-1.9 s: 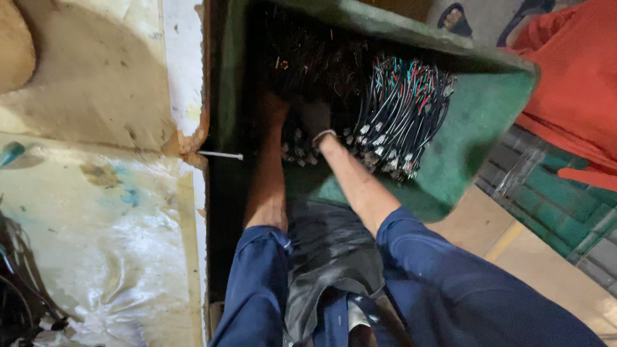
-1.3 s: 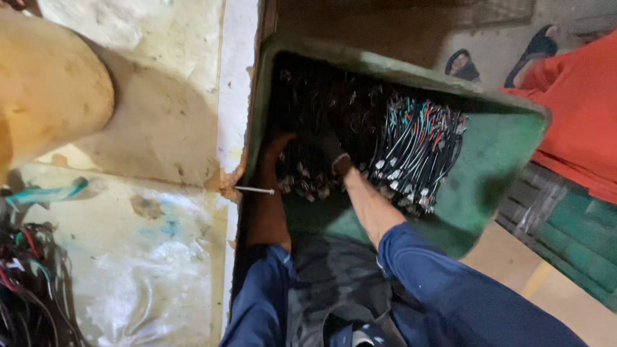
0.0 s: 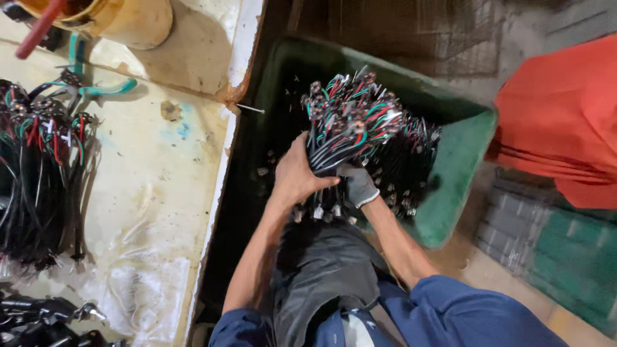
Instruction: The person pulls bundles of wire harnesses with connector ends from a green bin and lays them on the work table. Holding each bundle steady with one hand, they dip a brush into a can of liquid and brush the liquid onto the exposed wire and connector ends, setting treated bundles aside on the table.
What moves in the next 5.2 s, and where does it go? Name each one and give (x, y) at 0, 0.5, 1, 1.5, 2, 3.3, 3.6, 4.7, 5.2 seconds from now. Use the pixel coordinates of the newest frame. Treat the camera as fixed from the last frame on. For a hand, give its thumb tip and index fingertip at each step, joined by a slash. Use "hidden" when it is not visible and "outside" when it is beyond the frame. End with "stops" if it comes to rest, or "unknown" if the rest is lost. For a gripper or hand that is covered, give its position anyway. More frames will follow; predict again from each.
bundle of black wire harnesses: (339, 147) (348, 147) (331, 144) (308, 198) (91, 206) (75, 214) (71, 216) stops
red-handled brush: (40, 27) (40, 27) (40, 27) (40, 27) (40, 27) hidden outside (117, 169) (112, 198)
left hand: (335, 182)/(304, 133) (353, 177)/(315, 136) (344, 164)/(318, 135) (305, 276)/(218, 231) (137, 248)/(33, 219) (93, 250)/(39, 223) (96, 250)/(37, 223) (97, 249)/(38, 224) (93, 255)/(39, 224)
right hand: (337, 166)/(327, 155) (356, 146)/(345, 142) (339, 145)/(326, 140) (325, 196)/(287, 142) (155, 199)/(134, 203) unknown

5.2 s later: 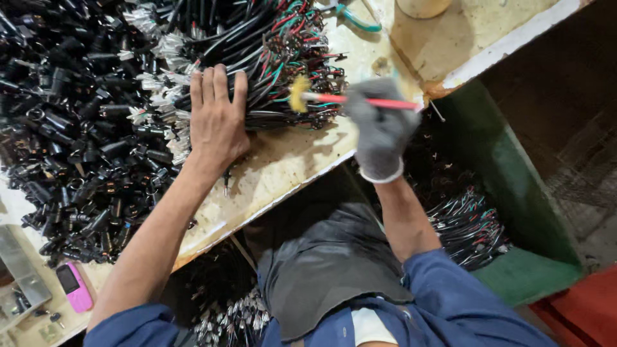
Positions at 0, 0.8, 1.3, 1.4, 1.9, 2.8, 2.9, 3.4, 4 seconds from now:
bundle of black wire harnesses: (251, 85) (253, 83) (248, 60) (243, 55) (258, 73) stops
red-handled brush: (353, 100) (354, 42) (327, 38) (336, 34) (406, 44) (384, 51) (369, 48) (366, 43) (401, 52)
left hand: (237, 120)/(239, 72) (241, 118)/(239, 68) (242, 111)/(242, 72) (260, 132)/(241, 75) (263, 129)/(244, 72) (257, 123)/(244, 67) (260, 125)/(244, 68) (253, 123)/(243, 67) (249, 119)/(243, 68)
right hand: (354, 90)/(353, 94) (351, 29)/(351, 35) (332, 39)/(334, 35) (306, 40)/(310, 35) (409, 42)/(407, 38) (385, 48)/(385, 52) (369, 41)/(369, 46) (375, 33)/(373, 38) (413, 43)/(407, 52)

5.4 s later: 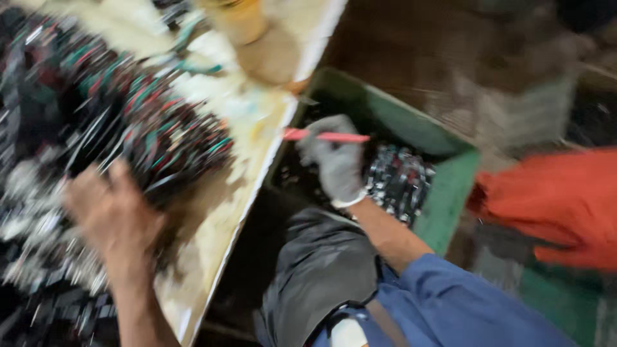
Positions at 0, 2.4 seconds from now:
red-handled brush: (310, 136) (316, 192)
left hand: (153, 195)/(116, 172) (155, 200)/(101, 175)
right hand: (314, 131)/(315, 131) (328, 181)/(322, 185)

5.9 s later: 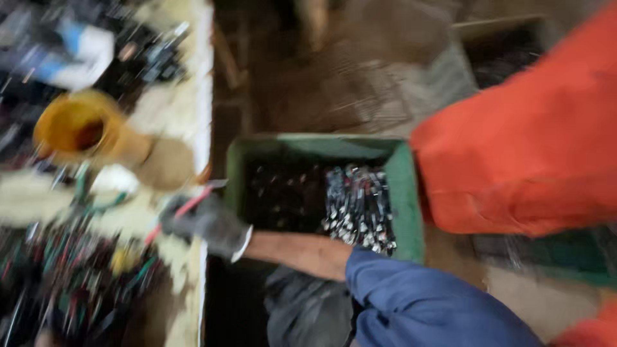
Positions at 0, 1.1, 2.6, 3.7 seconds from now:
red-handled brush: (169, 222) (129, 230) (114, 212) (111, 240)
right hand: (168, 226)/(169, 227) (124, 228)/(133, 226) (103, 216)/(112, 215) (100, 245)/(110, 243)

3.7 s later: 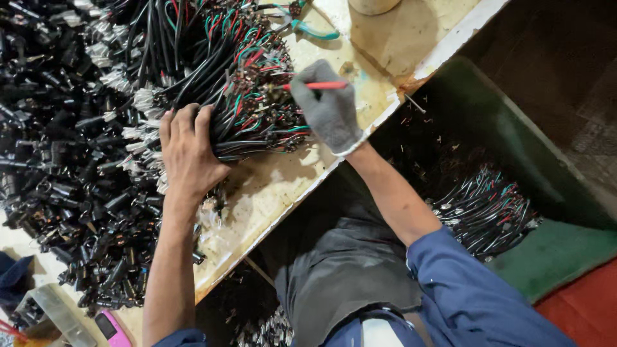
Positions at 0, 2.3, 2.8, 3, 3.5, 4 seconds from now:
red-handled brush: (304, 87) hidden hidden (458, 23) (382, 88) (355, 101)
left hand: (237, 152)/(207, 106) (248, 154)/(211, 103) (232, 142)/(207, 110) (236, 140)/(210, 109) (249, 148)/(209, 110) (251, 142)/(210, 112)

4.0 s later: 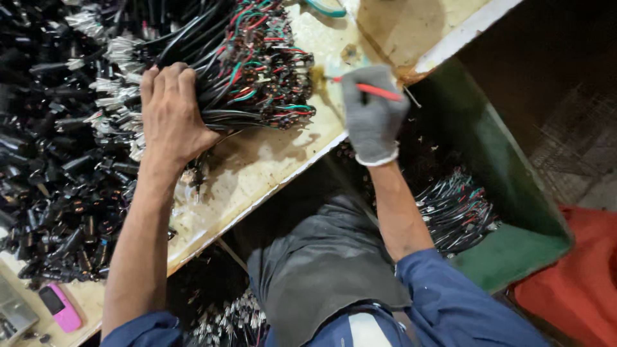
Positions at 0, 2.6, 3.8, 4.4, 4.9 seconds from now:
bundle of black wire harnesses: (210, 82) (219, 95) (223, 88) (226, 87) (231, 88)
red-handled brush: (355, 86) (299, 92) (290, 77) (276, 43) (266, 51)
left hand: (235, 117)/(191, 76) (208, 76)/(202, 64) (211, 66)/(202, 61) (214, 67)/(203, 57) (215, 63)/(206, 52)
right hand: (340, 79)/(347, 83) (296, 86)/(303, 91) (274, 68)/(280, 74) (272, 32)/(281, 35) (242, 49)/(247, 52)

